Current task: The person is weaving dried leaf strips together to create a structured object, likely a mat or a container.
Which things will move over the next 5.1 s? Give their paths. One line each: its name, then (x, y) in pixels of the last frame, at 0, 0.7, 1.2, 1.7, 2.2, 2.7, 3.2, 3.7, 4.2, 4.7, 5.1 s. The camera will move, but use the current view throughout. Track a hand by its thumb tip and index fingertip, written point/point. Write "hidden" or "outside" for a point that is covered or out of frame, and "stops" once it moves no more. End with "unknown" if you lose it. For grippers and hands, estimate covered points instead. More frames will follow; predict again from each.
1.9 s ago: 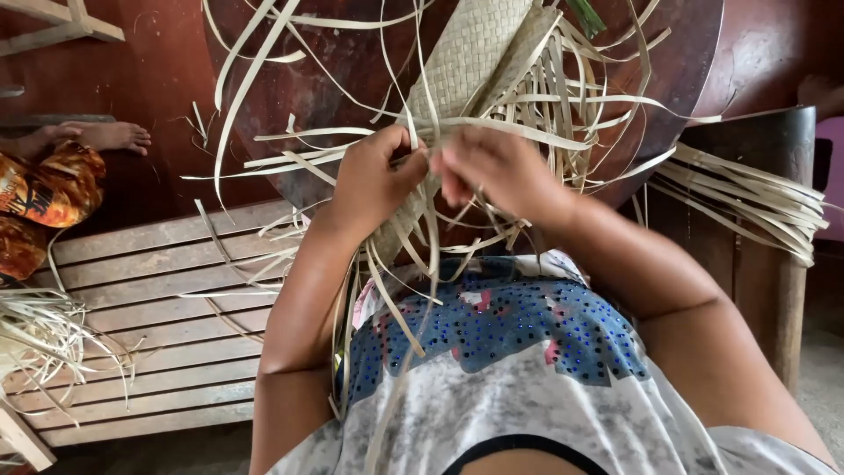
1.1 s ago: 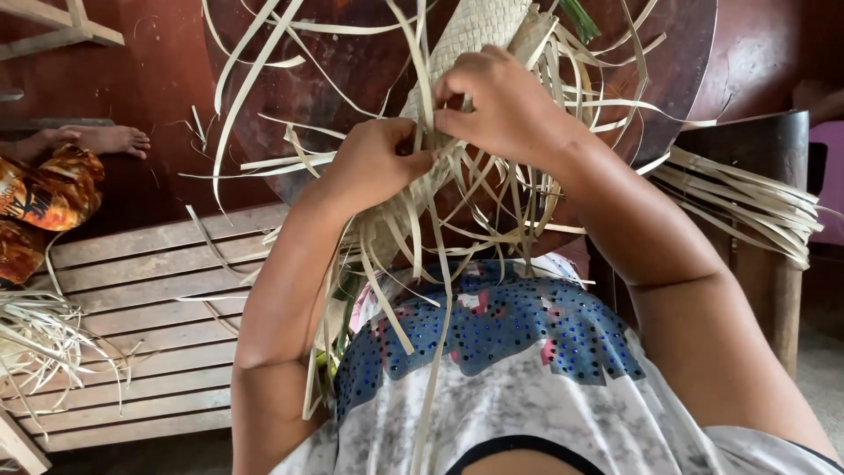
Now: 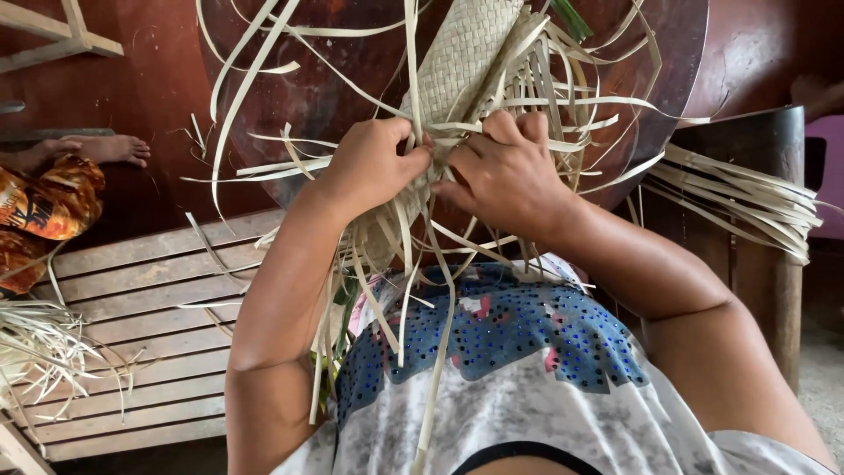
left hand: (440, 152)/(395, 174) (424, 147)/(419, 156) (432, 152)/(413, 164) (427, 142)/(392, 163) (432, 143)/(409, 172) (444, 152)/(427, 155) (440, 140)/(423, 151) (437, 144)/(413, 145) (443, 143)/(414, 148) (436, 155)/(415, 158) (421, 179)/(402, 176)
right hand: (435, 178)/(456, 162) (460, 111)/(445, 135) (441, 93)/(437, 110) (470, 48)/(476, 60) (449, 158)/(463, 153) (460, 182)/(461, 177) (479, 79)/(467, 81) (487, 187)/(470, 176) (540, 177)/(512, 192) (424, 211)/(425, 208) (361, 257)/(367, 251)

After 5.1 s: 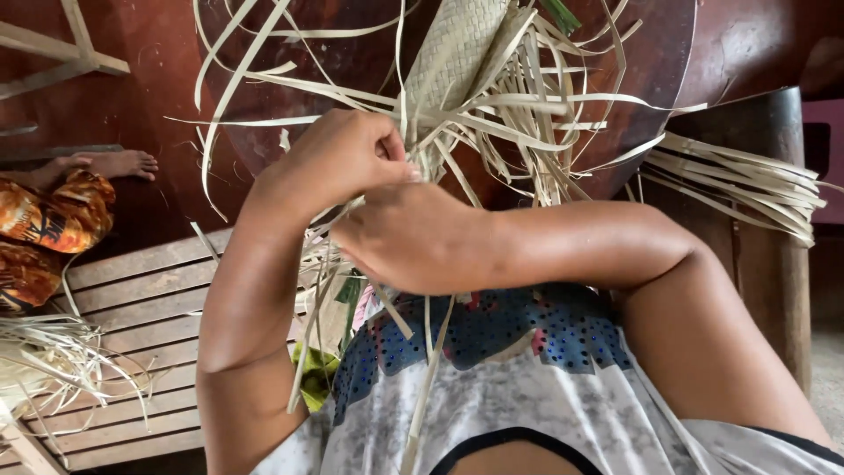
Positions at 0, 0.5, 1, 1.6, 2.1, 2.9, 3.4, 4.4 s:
left hand: (414, 176)/(396, 174) (395, 159)/(384, 155) (390, 158)/(387, 157) (388, 156)/(389, 158) (388, 153)/(388, 168) (392, 149)/(395, 156) (393, 158)/(397, 159) (405, 154)/(393, 158)
right hand: (356, 252)/(363, 247) (421, 136)/(421, 125) (434, 116)/(429, 126) (385, 151)/(392, 134) (387, 141)/(398, 132) (399, 173)/(403, 174) (441, 246)/(430, 250) (415, 132)/(404, 139)

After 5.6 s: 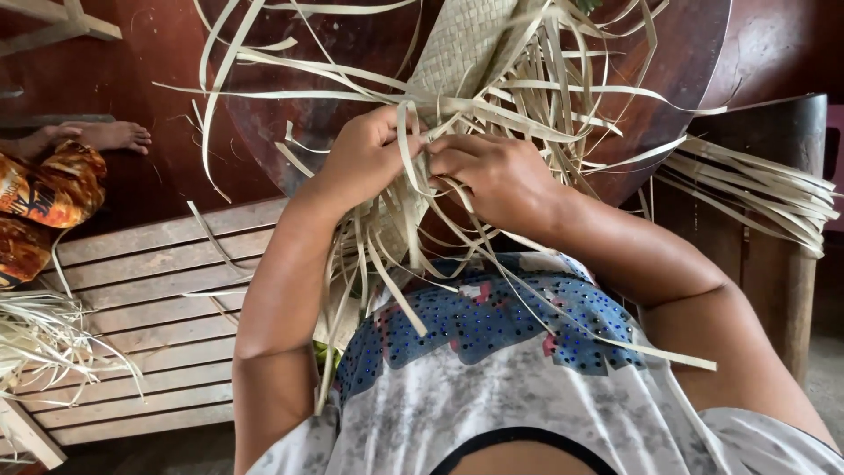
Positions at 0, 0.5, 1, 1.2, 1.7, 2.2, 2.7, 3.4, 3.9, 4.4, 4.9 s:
left hand: (417, 139)/(416, 144) (428, 132)/(425, 148) (430, 131)/(428, 141) (432, 131)/(427, 142) (425, 138)/(425, 145) (431, 139)/(426, 138) (438, 136)/(432, 141) (434, 136)/(430, 138) (438, 130)/(430, 142) (441, 130)/(428, 141) (449, 125)/(450, 134)
right hand: (431, 180)/(435, 177) (451, 125)/(432, 135) (439, 169)/(448, 155) (449, 137)/(439, 142) (497, 41)/(483, 69) (446, 126)/(445, 122) (439, 131)/(443, 91) (433, 101)/(439, 111) (452, 99)/(460, 87) (456, 160)/(453, 159) (474, 146)/(446, 108)

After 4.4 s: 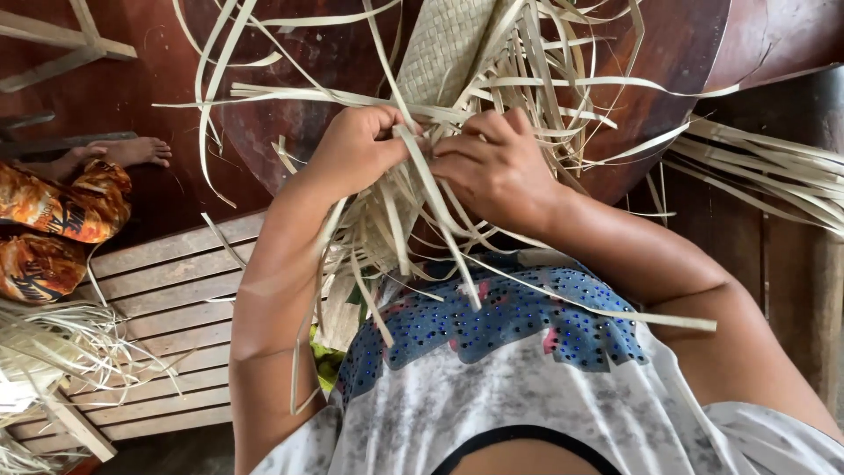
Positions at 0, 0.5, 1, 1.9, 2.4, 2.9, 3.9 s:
left hand: (423, 139)/(411, 151) (432, 133)/(435, 142) (422, 131)/(417, 138) (404, 165)/(399, 166) (390, 165)/(384, 174) (388, 165)/(387, 173) (388, 172)/(387, 171)
right hand: (441, 168)/(437, 167) (461, 151)/(425, 118) (438, 154)/(438, 137) (437, 132)/(440, 119) (419, 140)/(412, 137) (420, 155)/(401, 148) (398, 165)/(394, 159)

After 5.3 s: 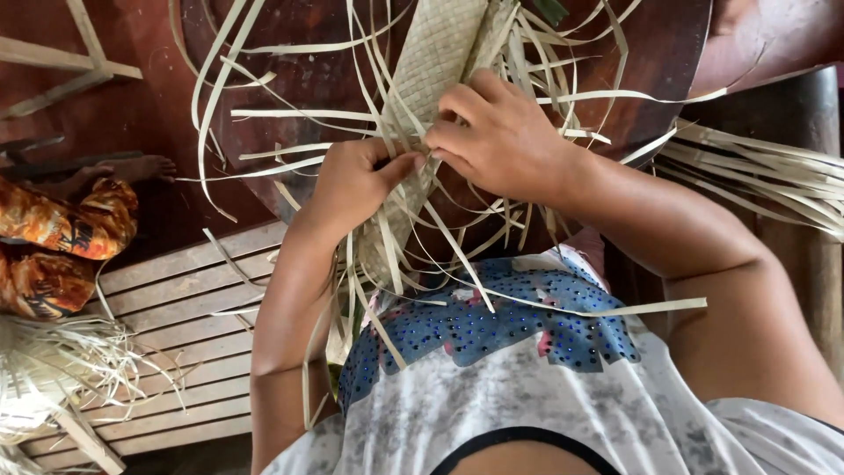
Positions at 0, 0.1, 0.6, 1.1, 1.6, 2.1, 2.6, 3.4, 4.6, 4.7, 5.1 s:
partly woven dried leaf piece with loose strips: (425, 132) (424, 131) (417, 128) (405, 133) (405, 132) (411, 142) (419, 159) (417, 175) (430, 144) stops
left hand: (423, 159)/(403, 184) (421, 158)/(411, 179) (414, 154)/(406, 151) (403, 150)/(399, 168) (402, 152)/(387, 176) (400, 155)/(398, 170) (407, 151)/(387, 187) (411, 146)/(398, 167) (402, 172)/(404, 163) stops
right hand: (433, 145)/(436, 141) (437, 131)/(442, 137) (433, 135)/(428, 130) (406, 116)/(412, 126) (431, 143)/(419, 140) (430, 150)/(427, 149) (415, 172)/(436, 172) (312, 274)/(315, 255) (418, 150)/(439, 138) (417, 146)/(445, 141) (424, 140)/(444, 141)

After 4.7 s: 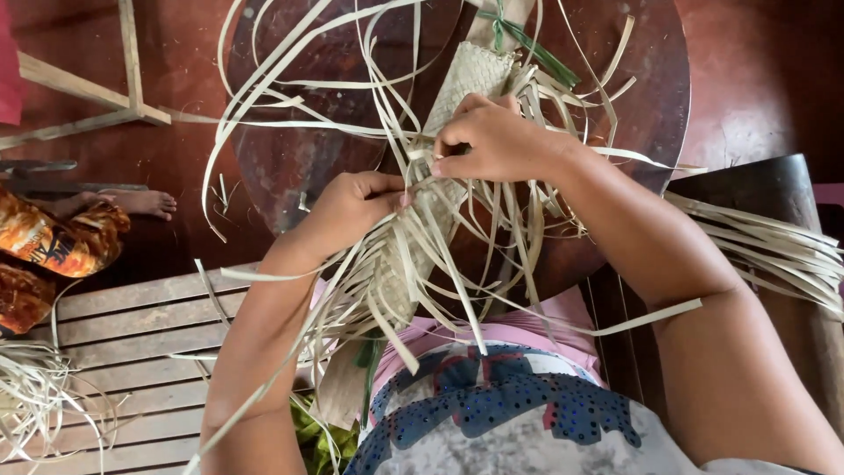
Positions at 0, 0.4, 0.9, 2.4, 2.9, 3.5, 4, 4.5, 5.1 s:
left hand: (413, 197)/(414, 190) (411, 200)/(416, 192) (416, 201)/(420, 184) (412, 191)/(418, 189) (419, 192)/(422, 193) (426, 188)/(422, 189) (420, 196)/(419, 196) (434, 195)/(428, 202) (433, 199)/(433, 197)
right hand: (431, 169)/(458, 170) (439, 163)/(457, 169) (416, 185)/(456, 168) (433, 186)/(432, 193) (434, 222)/(432, 223) (445, 228)/(460, 222) (448, 174)/(438, 180) (449, 181)/(441, 193) (454, 204)/(455, 209)

